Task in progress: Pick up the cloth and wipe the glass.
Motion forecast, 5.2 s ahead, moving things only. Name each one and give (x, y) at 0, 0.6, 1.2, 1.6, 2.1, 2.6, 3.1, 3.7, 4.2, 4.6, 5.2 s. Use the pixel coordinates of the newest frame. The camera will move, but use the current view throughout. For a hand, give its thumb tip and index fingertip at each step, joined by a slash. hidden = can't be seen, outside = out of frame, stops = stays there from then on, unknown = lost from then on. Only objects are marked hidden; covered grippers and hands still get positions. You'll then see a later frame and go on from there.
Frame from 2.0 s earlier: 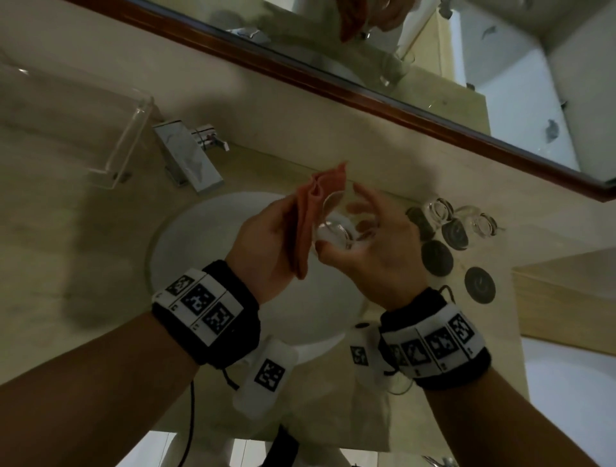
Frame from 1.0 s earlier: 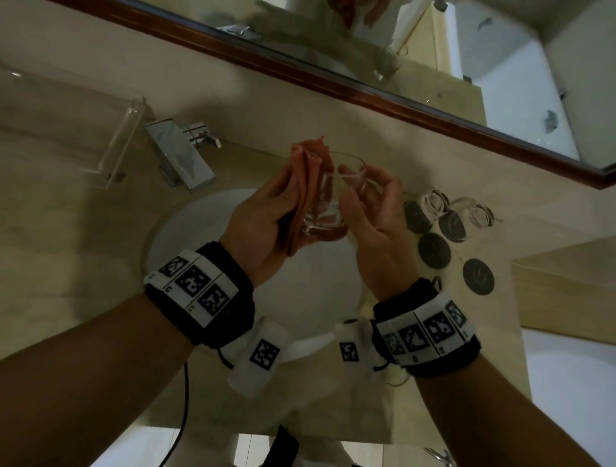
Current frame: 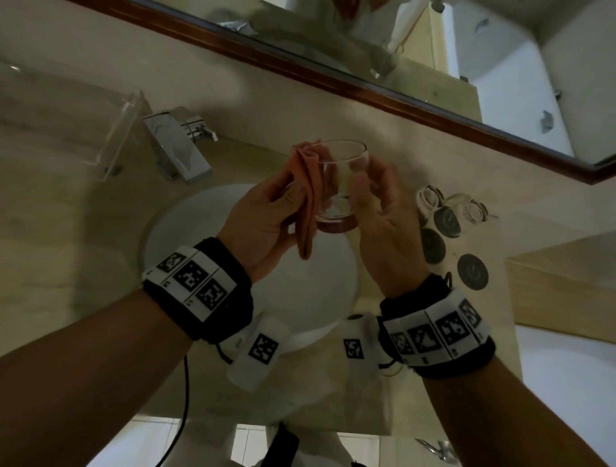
orange cloth: (306, 195) (306, 198) (308, 201) (311, 215) (313, 222) (310, 237) (310, 234) (314, 230) (310, 224) (311, 223) (356, 222)
clear drinking glass: (339, 185) (338, 182) (339, 182) (352, 185) (353, 214) (348, 236) (348, 224) (354, 223) (339, 219) (342, 219) (404, 222)
left hand: (307, 180)/(319, 168) (303, 183)/(315, 170) (309, 186)/(320, 177) (308, 197)/(328, 192) (310, 197)/(333, 207) (318, 209)/(329, 220) (311, 206)/(332, 214) (318, 204)/(335, 211) (308, 198)/(331, 207) (312, 200)/(335, 207) (356, 198)/(374, 206)
right hand: (352, 168)/(348, 164) (339, 179)/(356, 159) (359, 177)/(360, 167) (328, 202)/(335, 175) (343, 240)/(357, 188) (349, 211)/(351, 215) (346, 235)/(351, 207) (342, 224)/(355, 202) (351, 199)/(343, 209) (359, 197)/(348, 206) (396, 241)/(413, 207)

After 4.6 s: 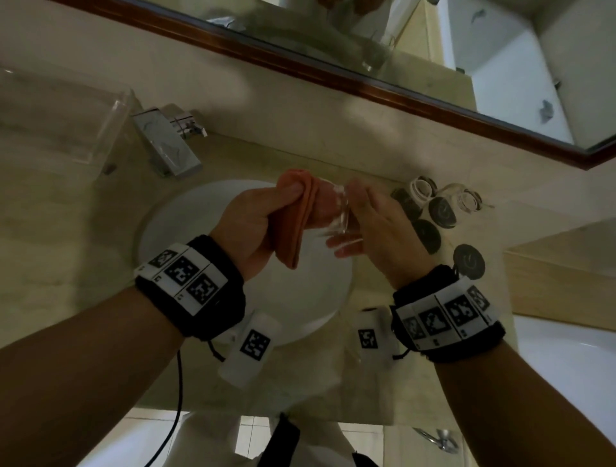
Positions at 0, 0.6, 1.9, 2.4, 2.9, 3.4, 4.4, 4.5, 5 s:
orange cloth: (296, 212) (343, 210) (387, 208) (386, 211) (359, 243) (329, 277) (260, 238) (262, 235) (264, 217)
clear drinking glass: (327, 207) (388, 209) (442, 229) (431, 238) stops
clear drinking glass: (368, 344) (368, 344) (368, 344) (368, 344) (368, 344) (366, 338) (291, 224) (307, 216) (300, 221)
left hand: (297, 189)/(320, 196) (341, 186)/(361, 194) (388, 186)/(394, 190) (388, 187)/(391, 192) (353, 217)/(368, 222) (321, 252)/(340, 255) (240, 195)/(274, 208) (234, 187)/(278, 203) (227, 173)/(283, 190)
right hand: (343, 184)/(334, 194) (381, 228)/(398, 194) (433, 235)/(455, 218) (421, 246)/(443, 224) (387, 331)/(392, 293) (350, 355)/(369, 310) (262, 243)/(291, 189) (274, 237)/(308, 183) (265, 239)/(311, 176)

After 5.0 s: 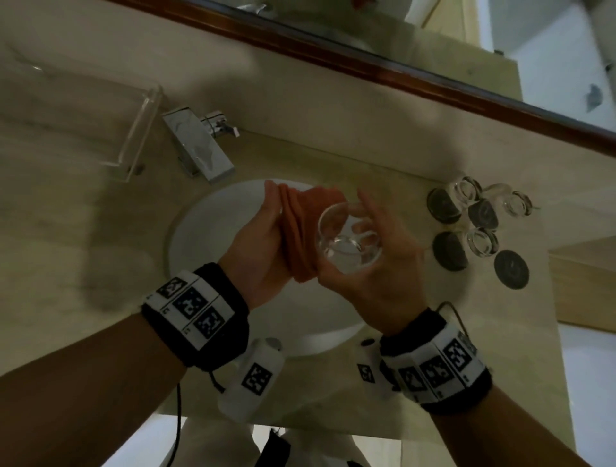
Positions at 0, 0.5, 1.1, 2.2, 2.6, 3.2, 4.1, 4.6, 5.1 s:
orange cloth: (304, 229) (307, 223) (303, 222) (292, 218) (309, 230) (294, 242) (309, 225) (307, 220) (308, 225)
clear drinking glass: (347, 238) (341, 220) (336, 211) (346, 201) (345, 223) (337, 236) (343, 217) (344, 208) (344, 215)
left hand: (267, 183)/(324, 199) (298, 192)/(351, 197) (294, 183)/(343, 185) (270, 170)/(324, 181) (311, 195)/(337, 205) (299, 198)/(324, 208) (308, 204)/(323, 205) (300, 195)/(317, 205) (306, 199)/(318, 209)
right hand: (311, 259)/(360, 187) (350, 209)/(362, 191) (338, 206)/(354, 188) (317, 232)/(355, 173) (348, 249)/(330, 195) (332, 264)/(333, 212) (343, 244)/(348, 197) (346, 245)/(352, 189) (341, 208)/(346, 194)

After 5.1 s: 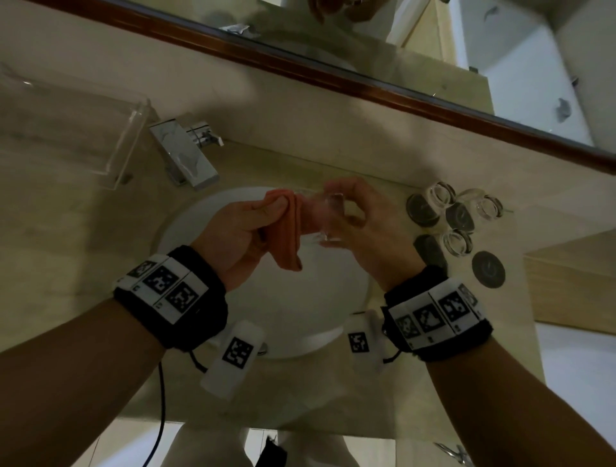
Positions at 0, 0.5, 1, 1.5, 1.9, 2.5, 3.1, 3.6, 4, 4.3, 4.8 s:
orange cloth: (287, 225) (291, 230) (289, 232) (291, 210) (306, 219) (307, 228) (305, 231) (310, 244) (302, 248) (302, 233) (314, 216)
clear drinking glass: (320, 215) (321, 225) (322, 226) (358, 214) (339, 207) (339, 219) (343, 224) (354, 221) (345, 231) (348, 233) (387, 225)
left hand: (283, 200)/(297, 210) (285, 206)/(303, 214) (280, 209)/(299, 217) (260, 184)/(298, 188) (294, 181)/(328, 173) (285, 186)/(335, 182) (277, 180)/(339, 182) (275, 178)/(367, 204) (267, 178)/(356, 205) (262, 170)/(340, 195) (310, 179)/(333, 187)
right hand: (315, 207)/(321, 195) (323, 201)/(326, 209) (317, 232)/(328, 208) (333, 227)/(356, 177) (325, 206)/(354, 173) (326, 200)/(336, 184) (303, 233)/(335, 202) (326, 222)/(343, 186) (309, 246)/(339, 180) (319, 250)/(359, 199) (349, 240)/(385, 186)

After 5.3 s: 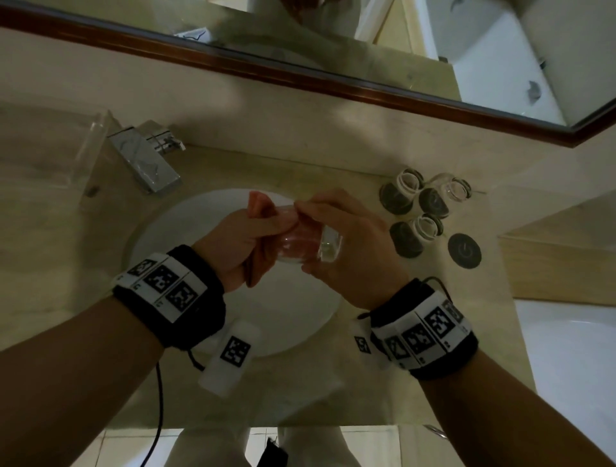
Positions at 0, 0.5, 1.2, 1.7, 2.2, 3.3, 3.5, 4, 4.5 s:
orange cloth: (277, 236) (271, 230) (269, 225) (297, 222) (434, 254) (375, 225) (313, 221) (18, 187) (23, 143)
clear drinking glass: (306, 237) (305, 225) (315, 225) (358, 255) (514, 256) (485, 245) (485, 245) hidden hidden
left hand: (294, 218)/(309, 225) (290, 211)/(302, 211) (270, 199)/(286, 205) (295, 206)/(310, 206) (430, 242)/(442, 241) (366, 216)/(383, 210) (305, 216)/(326, 211) outside outside
right hand: (297, 266)/(299, 204) (296, 230)/(313, 201) (309, 249)/(323, 205) (347, 252)/(367, 235) (498, 252)/(524, 240) (425, 220)/(436, 207) (321, 225)/(326, 210) (48, 168)/(55, 148) (45, 153)/(64, 120)

